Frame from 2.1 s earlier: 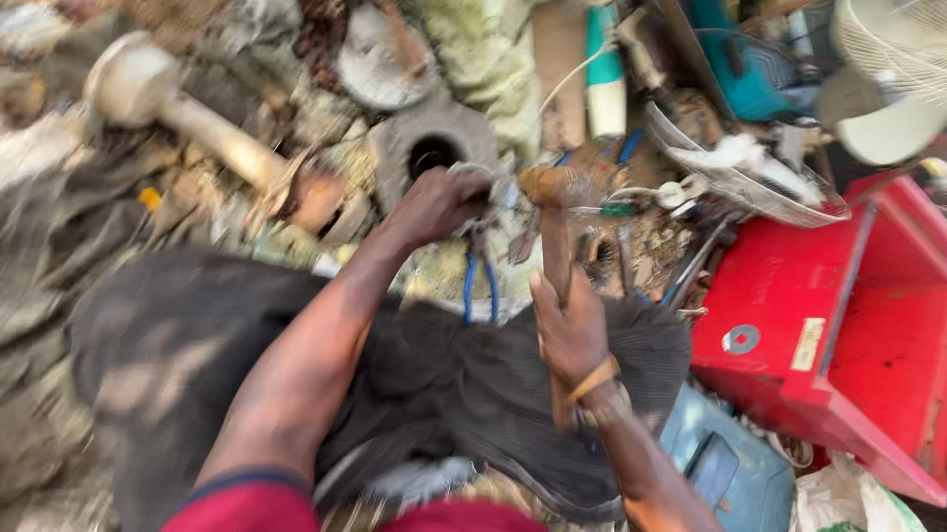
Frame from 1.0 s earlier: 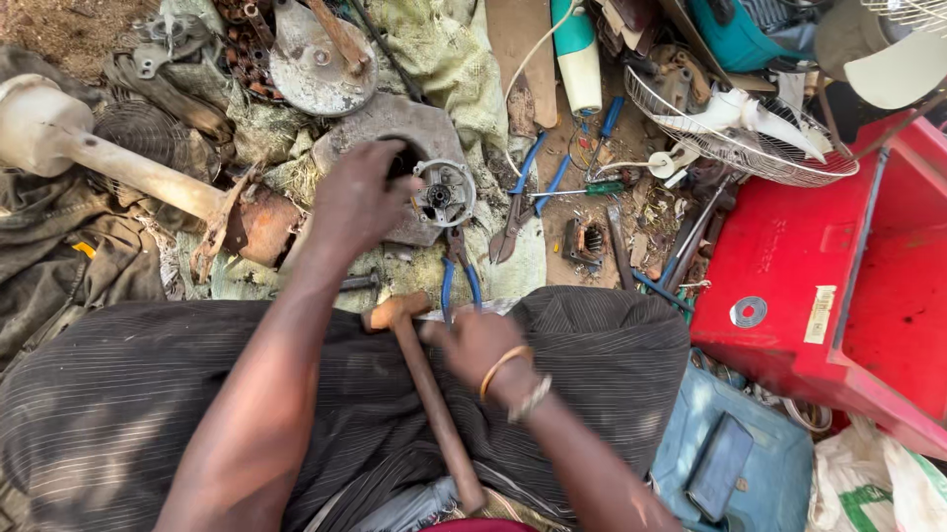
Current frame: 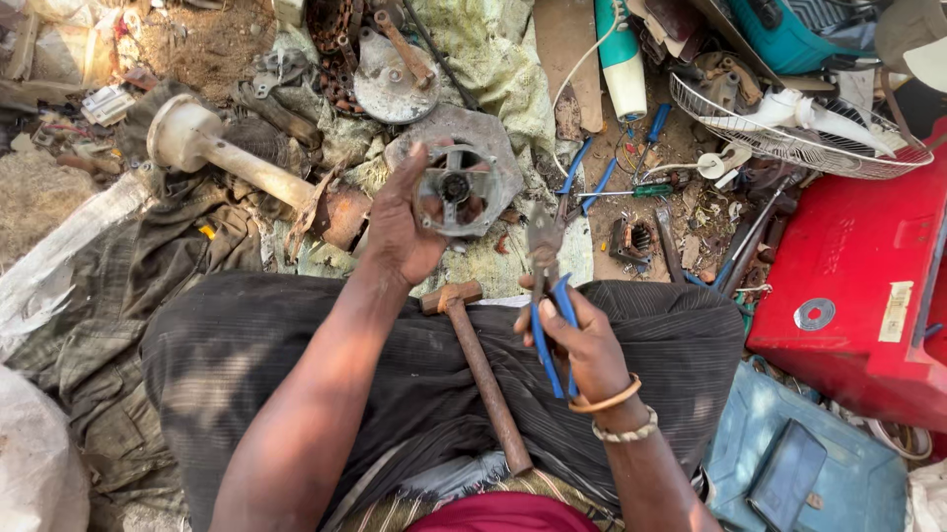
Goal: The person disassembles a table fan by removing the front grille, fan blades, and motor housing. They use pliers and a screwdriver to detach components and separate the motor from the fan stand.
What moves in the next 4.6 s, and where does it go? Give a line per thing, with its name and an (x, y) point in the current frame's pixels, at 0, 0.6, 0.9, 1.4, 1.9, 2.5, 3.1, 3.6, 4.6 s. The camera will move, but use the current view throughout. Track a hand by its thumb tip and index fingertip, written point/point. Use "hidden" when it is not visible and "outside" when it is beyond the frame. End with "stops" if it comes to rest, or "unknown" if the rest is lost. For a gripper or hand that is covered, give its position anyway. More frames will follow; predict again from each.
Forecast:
round metal motor end cover: (456, 188) (426, 208) (420, 201) (428, 200) (433, 208) (437, 218) (432, 218) (426, 217) (407, 199)
blue-handled pliers: (549, 296) (499, 297) stops
blue-handled screwdriver: (656, 126) (656, 126) (656, 126) (656, 126) (872, 170) (494, 317) (488, 309) (464, 316) (565, 245)
left hand: (417, 155)/(440, 158) (375, 165)/(439, 169) (373, 165)/(420, 160) (391, 163)/(432, 164) (390, 170)/(441, 164) (388, 171)/(446, 157) (410, 171)/(446, 161) (398, 178)/(428, 168) (360, 160)/(412, 146)
right hand: (547, 306)/(530, 284) (574, 235)/(582, 228) (617, 206)/(629, 196) (628, 182)/(640, 176) (848, 214)/(735, 185) (498, 335)/(503, 301) (491, 318)/(493, 288) (485, 314)/(465, 307) (542, 248)/(582, 217)

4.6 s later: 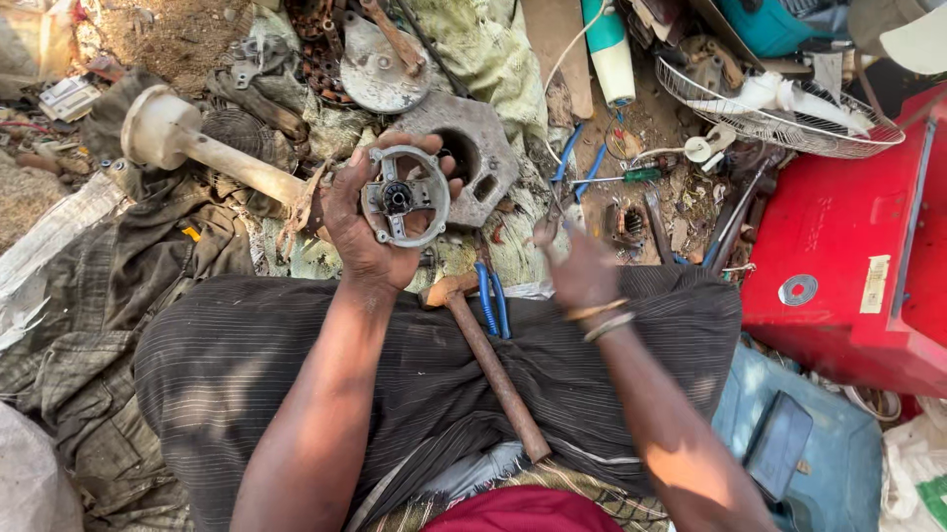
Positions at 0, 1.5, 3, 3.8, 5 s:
round metal motor end cover: (404, 195) (464, 225) (244, 206) outside (292, 340)
blue-handled pliers: (490, 288) (481, 301) outside outside (479, 286)
blue-handled screwdriver: (559, 236) (597, 237) stops
left hand: (355, 158)/(406, 142) (467, 208)/(483, 196) (230, 212)/(197, 144) outside (289, 337)/(197, 228)
right hand: (537, 241)/(575, 208) (473, 324)/(467, 325) (324, 481)/(205, 357) outside (480, 298)/(478, 267)

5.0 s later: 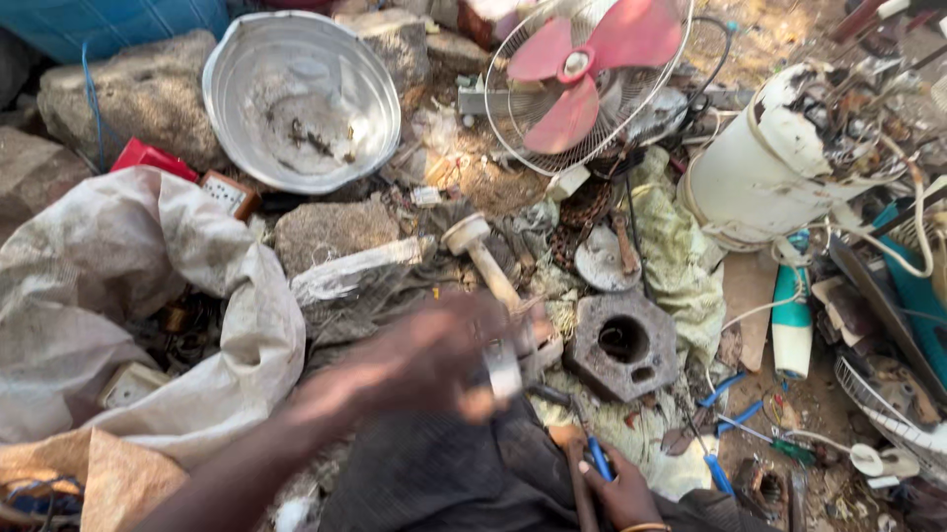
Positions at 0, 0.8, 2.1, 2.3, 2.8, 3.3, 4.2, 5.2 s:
blue-handled pliers: (595, 448) (597, 462) (622, 434) stops
beige column with rusty motor: (499, 281) (499, 281) (499, 281) (499, 281) (507, 275) (517, 305) (778, 326) (810, 358)
white table fan with wire guard: (582, 81) (582, 81) (582, 81) (582, 81) (582, 81) (582, 81) (582, 81) (571, 148)
pink three-blade fan rotor: (579, 69) (579, 69) (579, 69) (579, 69) (579, 69) (579, 69) (579, 69) (570, 139)
left hand: (494, 368)/(506, 286) outside (529, 263)/(520, 265) (535, 264)/(525, 264) (549, 305)/(534, 295) (516, 285)/(501, 291) (492, 238)/(498, 236) (465, 222)/(471, 221)
right hand: (584, 465)/(594, 440) (572, 483)/(594, 471) (612, 477)/(618, 436) (603, 463)/(617, 436) (583, 431)/(595, 424) (514, 384)/(573, 344) (756, 393)/(795, 412) (645, 140)/(650, 149)

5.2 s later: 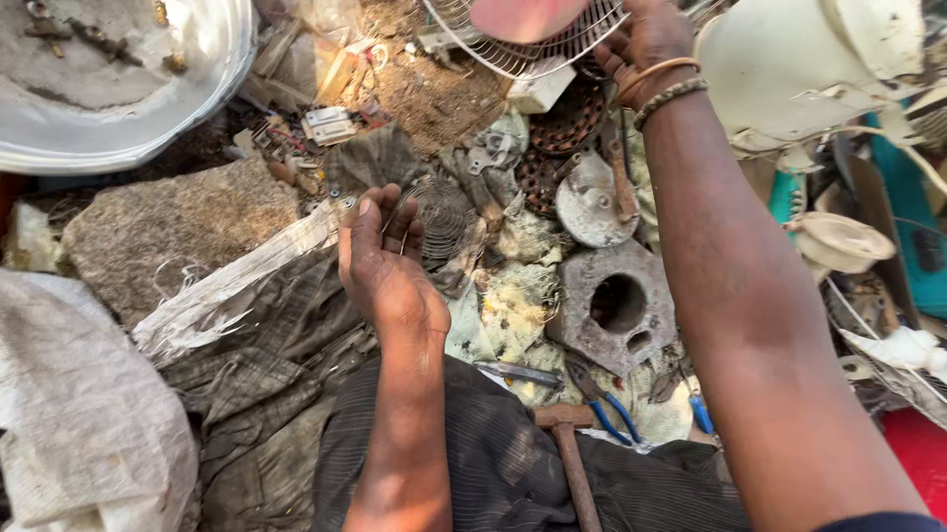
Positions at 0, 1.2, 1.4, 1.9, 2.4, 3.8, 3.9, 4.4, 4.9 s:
white table fan with wire guard: (525, 27) (618, 288) (633, 364) outside (757, 529) outside outside outside outside
pink three-blade fan rotor: (525, 12) (586, 229) (615, 343) (767, 522) (700, 465) (749, 517) (747, 514) (754, 508) (719, 477)
white blade cap nut: hidden (548, 174) (564, 283) (664, 411) (609, 356) (624, 357) (666, 347) outside hidden
left hand: (364, 208)/(374, 198) (295, 276)/(360, 185) (403, 353)/(400, 261) (596, 511)/(545, 419) (572, 451)/(545, 387) (601, 394)/(570, 389) (594, 393)/(566, 385) (684, 408)/(678, 376) unknown
right hand: outside (679, 344)/(668, 320) (633, 427)/(624, 393) (651, 428)/(674, 388) (607, 375)/(619, 349) (619, 376)/(629, 343) (665, 361)/(663, 341) outside outside

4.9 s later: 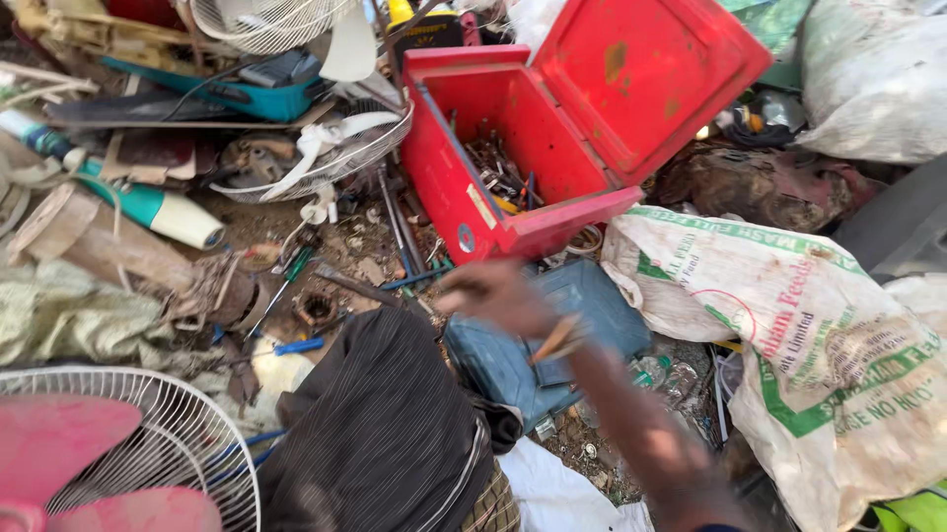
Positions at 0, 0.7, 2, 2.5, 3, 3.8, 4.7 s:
white table fan with wire guard: (43, 477) outside hidden (64, 478) (1, 521) outside outside
pink three-blade fan rotor: (70, 462) (108, 438) hidden hidden hidden hidden hidden
round guard locking ring: hidden hidden hidden (87, 474) (76, 500) (102, 485) (100, 492)
right hand: (467, 303)/(451, 287) (113, 475)/(78, 414) (723, 170)/(700, 155) (292, 399)/(288, 374) outside/(112, 462) (124, 506)/(122, 456) (108, 519)/(117, 464)

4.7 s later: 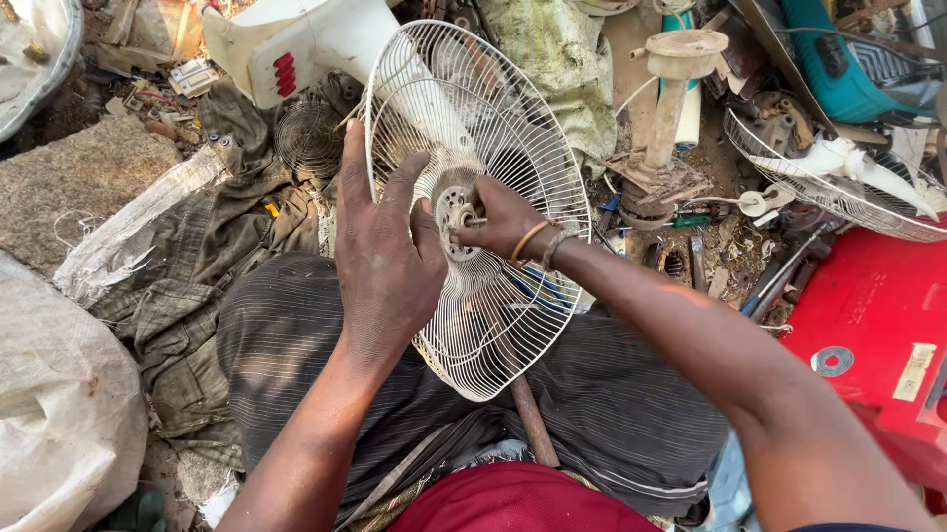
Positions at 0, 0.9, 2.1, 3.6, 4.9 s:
white table fan with wire guard: (451, 199) (456, 197) (461, 186) (503, 192) (479, 184)
left hand: (421, 205)/(421, 161) (416, 207)/(418, 153) (427, 202)/(437, 169) (439, 216)/(444, 184) (431, 205)/(442, 175)
right hand: (451, 244)/(477, 213) (461, 227)/(489, 218) (482, 230)/(492, 206) (459, 243)/(464, 205) (456, 215)/(484, 219)

